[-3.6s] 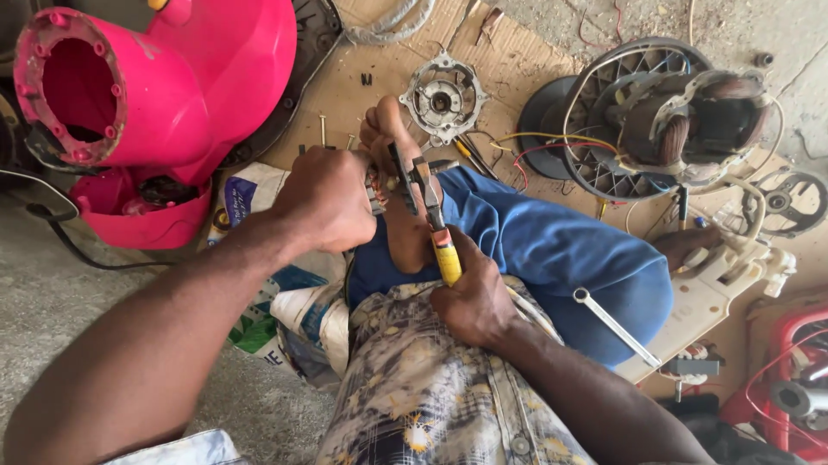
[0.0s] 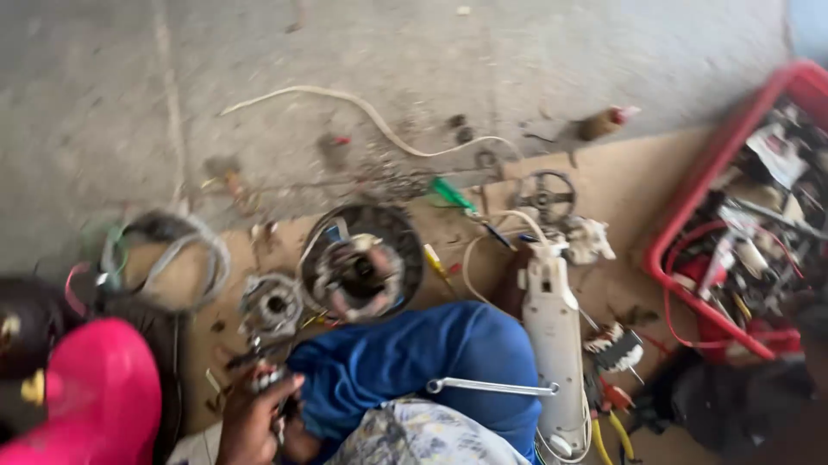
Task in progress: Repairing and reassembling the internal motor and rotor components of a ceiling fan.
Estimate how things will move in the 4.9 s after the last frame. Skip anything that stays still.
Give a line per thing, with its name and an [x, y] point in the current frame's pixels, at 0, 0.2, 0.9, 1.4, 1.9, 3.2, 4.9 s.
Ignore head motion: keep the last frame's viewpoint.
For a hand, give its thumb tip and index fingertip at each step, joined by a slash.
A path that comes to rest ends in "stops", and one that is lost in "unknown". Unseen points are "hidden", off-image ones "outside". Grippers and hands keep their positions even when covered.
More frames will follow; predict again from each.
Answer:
motor rotor with black fan disc: [269, 382] [270, 378] [284, 362] [278, 355] [275, 349] [263, 378] [249, 306]
metal pipe stand with round base: hidden [625, 131] [374, 146] [304, 158] [351, 143] stops
small metal bushing: hidden hidden [279, 337] [275, 330] [270, 322] hidden hidden
left hand: [294, 381]/[285, 380] [296, 378]/[288, 372] [303, 368]/[303, 345] [299, 365]/[300, 345] [295, 356]/[295, 345] [284, 369]/[275, 364] [228, 332]/[227, 295]

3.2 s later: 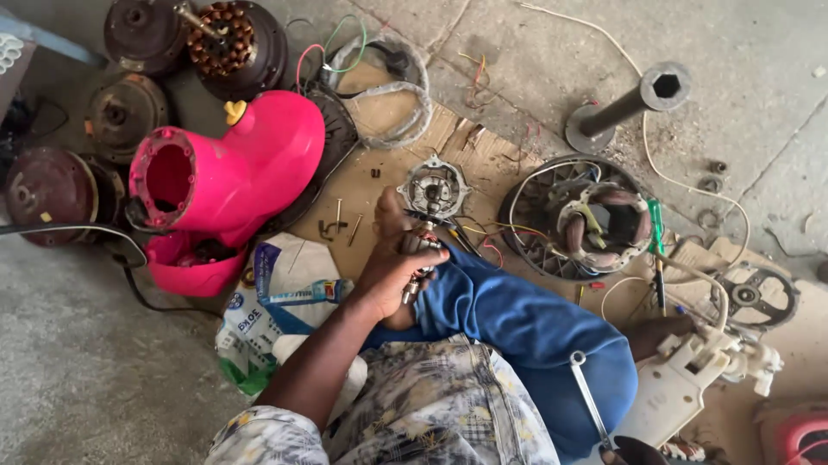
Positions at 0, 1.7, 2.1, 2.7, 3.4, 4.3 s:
motor rotor with black fan disc: [419, 245] [494, 177] [606, 83] [585, 102] stops
yellow-handled pliers: outside outside [702, 423] [783, 15] outside [764, 23]
small metal bushing: hidden hidden [682, 68] [646, 88] [642, 84] [637, 83]
left hand: [444, 252]/[433, 242] [474, 186]/[482, 154] [613, 107]/[616, 67] [589, 126]/[588, 81] [588, 127]/[590, 78] [590, 126]/[586, 91]
right hand: [610, 453]/[624, 439] outside unknown

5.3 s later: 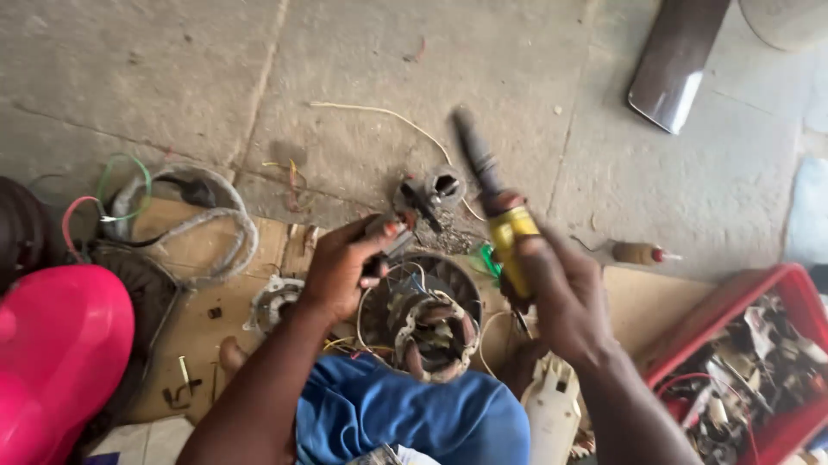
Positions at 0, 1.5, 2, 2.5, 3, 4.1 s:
motor rotor with black fan disc: [395, 238] [399, 242] [405, 260] [411, 248] [405, 252] [339, 329]
yellow-handled pliers: [502, 207] [517, 209] [517, 232] [498, 240] [514, 235] [608, 339]
left hand: [390, 241]/[400, 235] [384, 233]/[402, 245] [387, 235]/[400, 241] [396, 237]/[414, 242] [388, 228]/[405, 233] [342, 370]/[361, 300]
right hand: [527, 256]/[508, 232] [539, 258]/[526, 262] [532, 265]/[514, 264] [518, 272]/[506, 272] [527, 264]/[520, 285] [576, 420]/[554, 367]

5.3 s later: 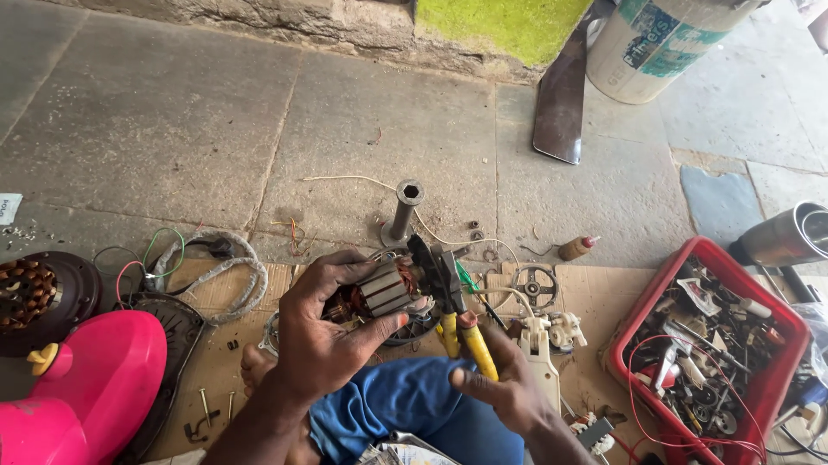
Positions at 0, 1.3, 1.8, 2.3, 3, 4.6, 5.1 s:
motor rotor with black fan disc: [384, 289] [321, 357] [379, 377] [418, 392] [433, 412] hidden hidden
yellow-handled pliers: [458, 316] [399, 369] [467, 423] [465, 428] [477, 446] [466, 434] [462, 440]
left hand: [401, 317]/[375, 272] [354, 384]/[323, 365] unknown
right hand: [452, 377]/[460, 351] [421, 436]/[416, 351] [466, 448]/[476, 411] [462, 454]/[481, 411] [469, 460]/[490, 430] [464, 444]/[474, 427] [462, 445]/[469, 430]

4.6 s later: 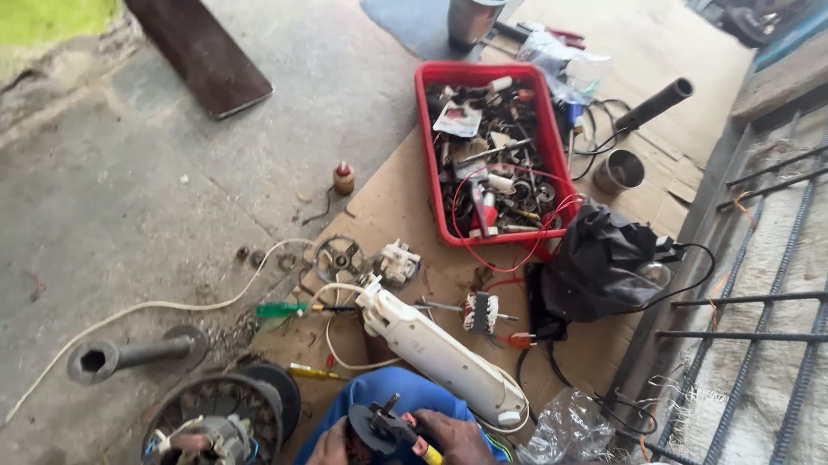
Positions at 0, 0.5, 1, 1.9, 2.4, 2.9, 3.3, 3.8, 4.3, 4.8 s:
motor rotor with black fan disc: hidden hidden hidden [371, 453] [363, 446] [355, 439] [354, 447] outside outside outside
yellow-handled pliers: [413, 437] [412, 453] [417, 451] [413, 450] [409, 447] [402, 437] [407, 435] outside outside [420, 434]
right hand: [418, 448]/[415, 421] [415, 460]/[411, 436] [425, 457]/[414, 428] [417, 454]/[414, 428] [418, 454]/[405, 423] [414, 450]/[402, 429] [422, 462]/[407, 431] outside/[408, 435] outside/[405, 435] outside/[412, 432]

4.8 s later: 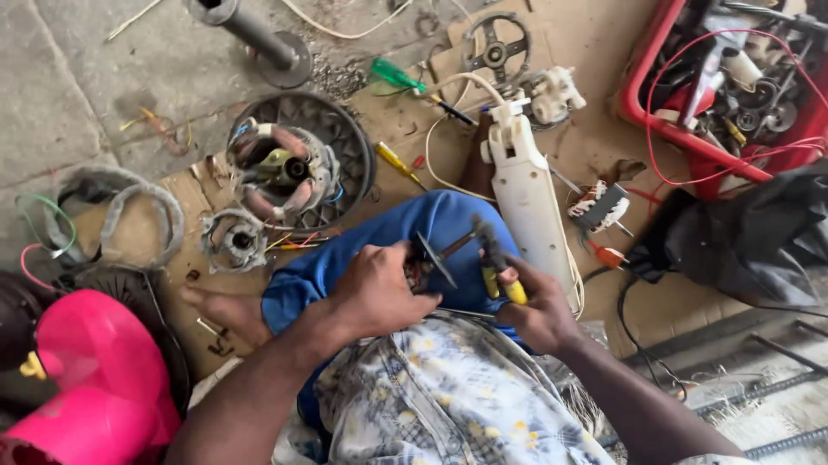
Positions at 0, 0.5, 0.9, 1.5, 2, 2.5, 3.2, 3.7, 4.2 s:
motor rotor with black fan disc: [419, 267] [352, 296] [269, 345] [289, 329] [291, 344] [281, 346] [275, 351] [221, 362] [112, 422]
yellow-handled pliers: [499, 266] [515, 256] [508, 250] [432, 274] [224, 279] [188, 237] [299, 329] [509, 260] [516, 272]
small metal bushing: hidden hidden [519, 172] [447, 179] [230, 195] [228, 161] [226, 114] stops
left hand: [433, 300]/[414, 269] [394, 320]/[375, 294] [303, 332]/[295, 327] [279, 306]/[285, 306] [267, 326]/[280, 310] [268, 331]/[277, 324] [261, 334]/[271, 328] [258, 355]/[238, 341] [163, 396]/[130, 386]
right hand: [506, 315]/[492, 261] [527, 304]/[501, 251] [545, 314]/[476, 251] [490, 330]/[408, 288] [264, 309]/[223, 292] [216, 263]/[194, 260] [339, 369]/[290, 336] [534, 299]/[510, 272] [532, 299]/[516, 281]

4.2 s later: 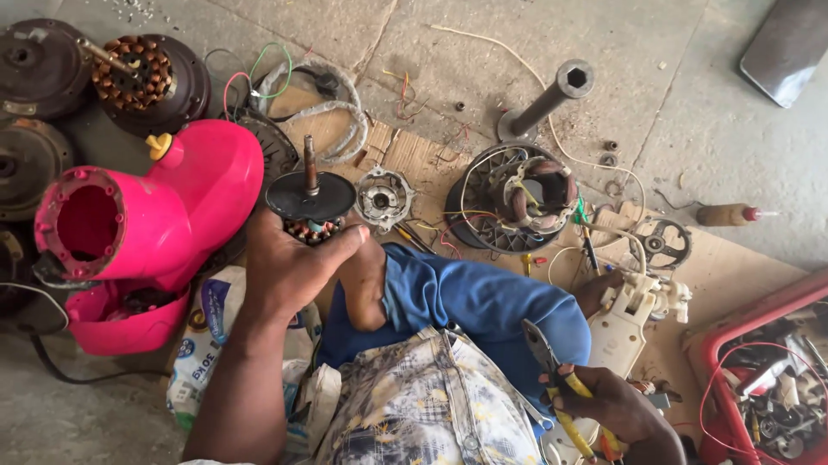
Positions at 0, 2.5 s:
motor rotor with black fan disc: [312, 217] [694, 346]
right hand: [557, 404]/[547, 382] [685, 364]/[650, 318]

